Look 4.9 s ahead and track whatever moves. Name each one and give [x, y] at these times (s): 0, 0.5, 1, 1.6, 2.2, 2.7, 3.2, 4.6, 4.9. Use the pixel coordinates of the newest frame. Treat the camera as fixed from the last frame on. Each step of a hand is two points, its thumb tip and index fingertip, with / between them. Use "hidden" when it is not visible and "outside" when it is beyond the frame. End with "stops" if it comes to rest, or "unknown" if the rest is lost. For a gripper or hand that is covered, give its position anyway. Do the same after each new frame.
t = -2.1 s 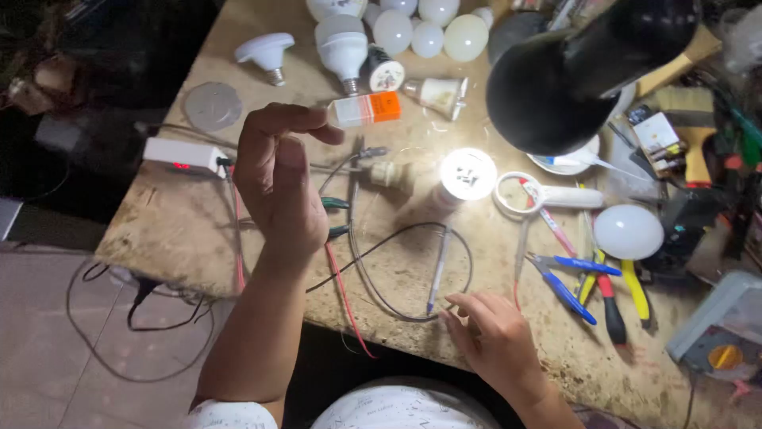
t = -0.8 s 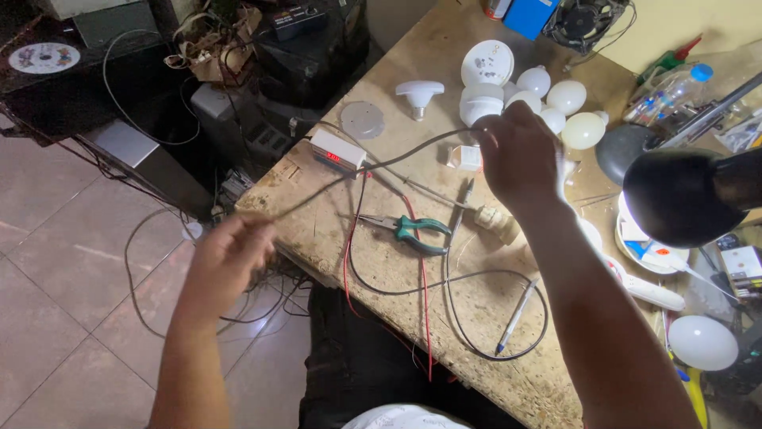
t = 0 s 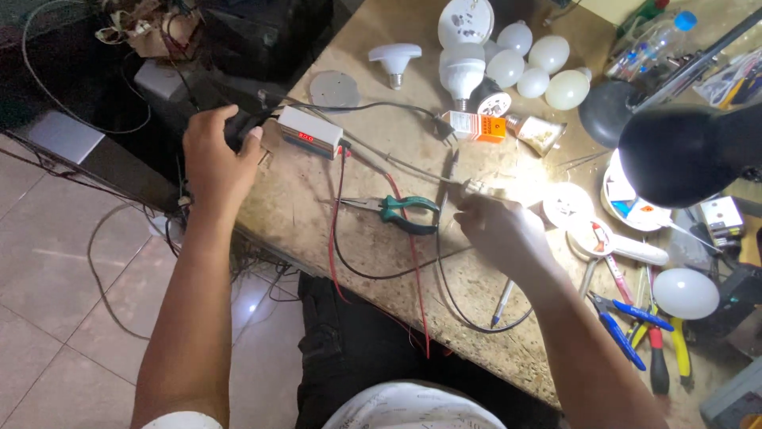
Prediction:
green-handled long-nose pliers: [393, 211] [402, 212] [385, 231] [287, 198] [286, 188] stops
white LED tester box with red display: [310, 132] [310, 132] [310, 132] [310, 132] [310, 132] [310, 132] [311, 133] [442, 137] [423, 126]
test probe with red tip and red lead: [444, 182] [444, 182] [444, 182] [405, 169] [367, 156] [693, 175] [741, 353] [545, 298] [547, 296]
test probe with black tip and black lead: [451, 179] [451, 179] [451, 179] [430, 196] [377, 155] [740, 258] hidden [607, 307] [609, 304]
left hand: [254, 132]/[234, 108] [393, 234]/[407, 216] [389, 250]/[399, 241] [277, 213]/[289, 205] [275, 216]/[306, 203] [313, 188]/[315, 164] [300, 143]/[309, 103] [436, 136]/[436, 117] [414, 117]/[410, 104]
right hand: [456, 221]/[458, 213] [455, 228]/[459, 230] [464, 254]/[463, 245] [430, 220]/[433, 212] [391, 184]/[399, 181] [678, 255]/[676, 260] outside [562, 342]/[555, 348] [562, 338]/[556, 345]

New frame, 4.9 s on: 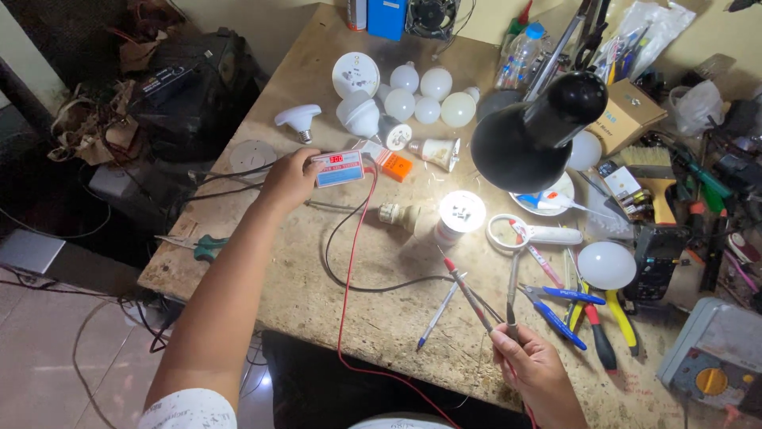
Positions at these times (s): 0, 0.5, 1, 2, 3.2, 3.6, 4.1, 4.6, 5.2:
white LED tester box with red display: [338, 168] [324, 174] [324, 168] [318, 179] [315, 173] stops
test probe with red tip and red lead: [469, 296] [469, 292] [472, 291] [464, 288] hidden [650, 364] [689, 364] [677, 339] outside
test probe with black tip and black lead: [513, 290] [511, 289] [511, 289] [507, 308] hidden outside outside [703, 412] outside
white and blue ballpoint pen: [439, 310] [439, 310] [439, 310] [439, 310] [439, 310] [461, 307] [457, 337] [544, 258] [531, 282]
left hand: [320, 163]/[318, 153] [318, 189]/[318, 147] [310, 159]/[313, 146] [307, 197]/[307, 163] [417, 281]/[403, 271] [449, 319]/[439, 313] [463, 341]/[446, 335] [593, 298]/[575, 287] [452, 327]/[466, 306]

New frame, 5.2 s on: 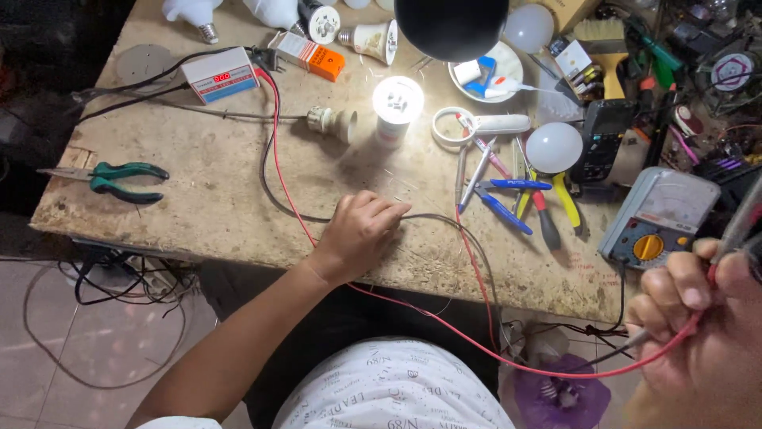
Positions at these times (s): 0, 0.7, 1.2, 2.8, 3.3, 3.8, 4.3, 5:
test probe with red tip and red lead: [738, 226] [652, 213] hidden hidden hidden hidden hidden [409, 201]
test probe with black tip and black lead: [649, 331] [564, 359] hidden hidden hidden hidden hidden [441, 257]
left hand: [396, 231]/[409, 206] [346, 321]/[352, 297] [299, 377]/[290, 321] [329, 323]/[329, 305] [296, 322]/[301, 319] [304, 330]/[307, 301] [323, 308]/[320, 297] [345, 310]/[349, 293]
right hand: [735, 268]/[707, 255] [651, 260]/[616, 245] [415, 190]/[418, 253] unknown

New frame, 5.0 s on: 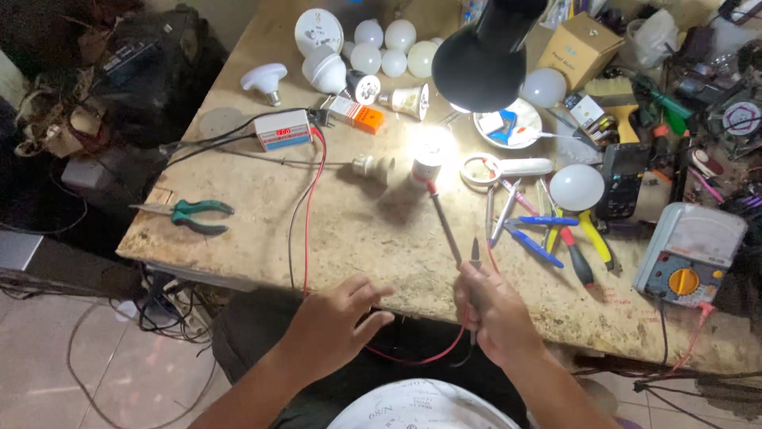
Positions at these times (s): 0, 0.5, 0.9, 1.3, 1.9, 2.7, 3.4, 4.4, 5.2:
test probe with red tip and red lead: [444, 223] [402, 192] [333, 82] [353, 111] [379, 124] [383, 139] [390, 135] [389, 138] [395, 141]
test probe with black tip and black lead: [475, 274] [494, 255] [656, 222] [550, 189] [458, 159] [483, 162] [509, 134] [510, 142] [499, 144]
opened LED bulb with exposed board: [431, 148] [431, 148] [431, 148] [431, 148] [432, 142] [445, 152] [440, 132] stops
left hand: [388, 320]/[391, 303] [400, 183]/[399, 165] [347, 82]/[349, 72] [377, 111]/[376, 106] [398, 121]/[397, 121] [407, 136]/[404, 130] [412, 131]/[414, 129] [414, 133]/[414, 130] [416, 135]/[419, 133]
right hand: [466, 263]/[466, 291] [495, 257]/[471, 241] [663, 217]/[655, 208] [532, 176]/[521, 172] [419, 163]/[454, 141] [460, 176]/[470, 141] [489, 129]/[487, 129] [490, 135]/[484, 140] [478, 140]/[474, 140]

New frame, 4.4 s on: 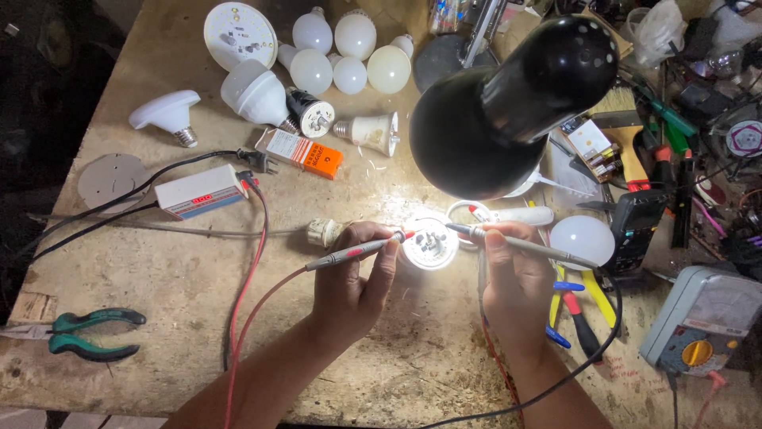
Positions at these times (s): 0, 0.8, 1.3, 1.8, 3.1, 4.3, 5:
test probe with black tip and black lead: [524, 245] [510, 250] [512, 245] [512, 244] [511, 239] stops
right hand: [497, 235]/[485, 234] [480, 242]/[473, 236] [484, 235]/[474, 233] [485, 234]/[476, 233] [484, 231]/[479, 229] stops

